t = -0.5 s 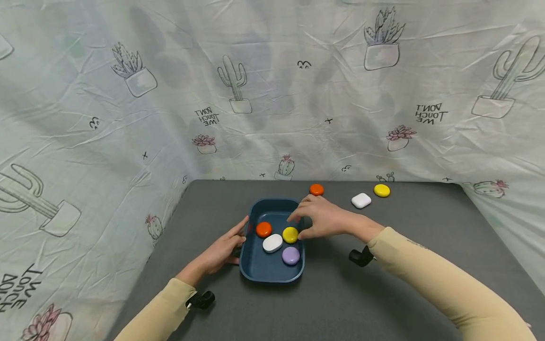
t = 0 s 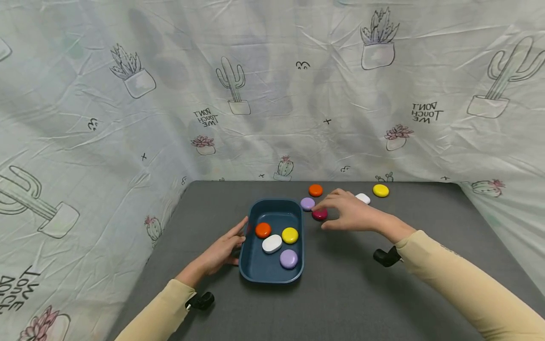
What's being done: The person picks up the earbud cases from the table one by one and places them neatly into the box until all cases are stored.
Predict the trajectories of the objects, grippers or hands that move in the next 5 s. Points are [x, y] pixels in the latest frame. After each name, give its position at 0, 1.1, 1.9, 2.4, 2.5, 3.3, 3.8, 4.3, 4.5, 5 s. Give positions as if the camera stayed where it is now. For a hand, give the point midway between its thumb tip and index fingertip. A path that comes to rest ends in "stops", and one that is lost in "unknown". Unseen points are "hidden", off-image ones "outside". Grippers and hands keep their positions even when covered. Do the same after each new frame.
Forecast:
white rectangular earbud case: [362, 199] [362, 199] [362, 201] [361, 204] [360, 204] [360, 203] [360, 203] [343, 203] [331, 200] [303, 204]
right hand: [315, 221] [366, 205] [360, 203] [360, 206] [360, 207] [360, 204] [359, 206] [343, 205] [332, 201] [303, 205]

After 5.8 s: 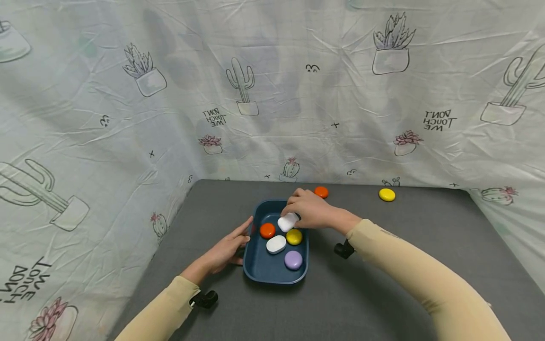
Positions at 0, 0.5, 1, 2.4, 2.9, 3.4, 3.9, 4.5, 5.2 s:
right hand: [285, 224] [280, 228] [279, 223] [357, 193] [377, 191] [382, 192] [382, 193] [380, 196] [376, 211]

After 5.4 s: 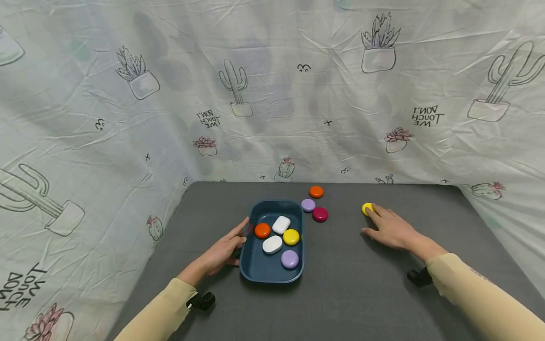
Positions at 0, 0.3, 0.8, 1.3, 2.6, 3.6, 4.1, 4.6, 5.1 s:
round yellow earbud case: [369, 209] [361, 217] [357, 230] [357, 232] [354, 227] [297, 227] [283, 245] [274, 253] [274, 265]
right hand: [364, 220] [359, 229] [355, 241] [355, 234] [351, 229] [293, 231] [278, 248] [270, 256] [274, 248]

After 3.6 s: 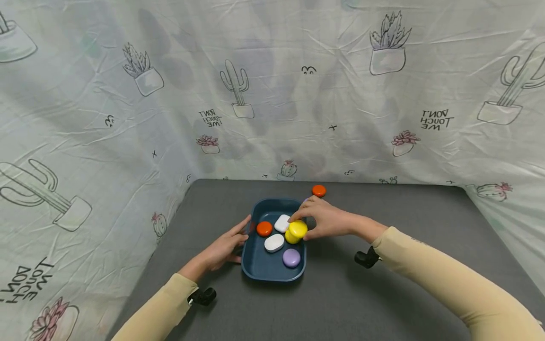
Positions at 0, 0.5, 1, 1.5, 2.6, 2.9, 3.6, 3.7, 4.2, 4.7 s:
round yellow earbud case: [298, 228] [284, 246] [274, 253] [275, 266] stops
right hand: [294, 232] [279, 249] [270, 257] [274, 249] [312, 211] [320, 207] [323, 206] [323, 207] [320, 212] [320, 215]

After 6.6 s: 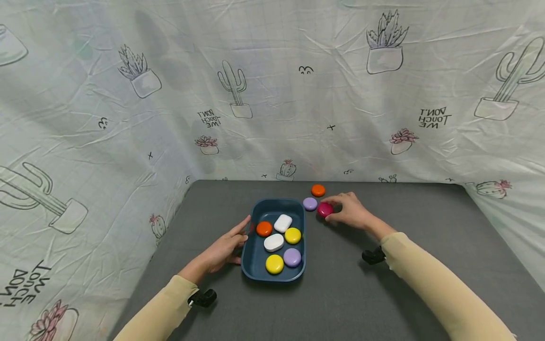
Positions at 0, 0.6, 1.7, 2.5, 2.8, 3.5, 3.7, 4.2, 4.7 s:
round magenta earbud case: [324, 209] [318, 202] [269, 238] [259, 257] stops
right hand: [322, 212] [315, 205] [266, 241] [261, 244] [268, 237] [298, 207] [306, 204] [320, 197] [320, 195]

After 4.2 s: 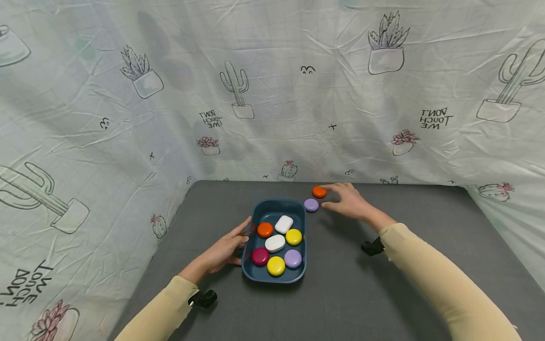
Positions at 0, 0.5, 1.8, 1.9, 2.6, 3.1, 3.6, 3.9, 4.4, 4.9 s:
round orange earbud case: [319, 191] [319, 191] [324, 195] [327, 197] [348, 218] [353, 226] [354, 226] [353, 227] [353, 229] [349, 226]
right hand: [321, 197] [321, 195] [327, 202] [330, 204] [353, 227] [359, 236] [352, 229] [351, 229] [351, 232] [346, 227]

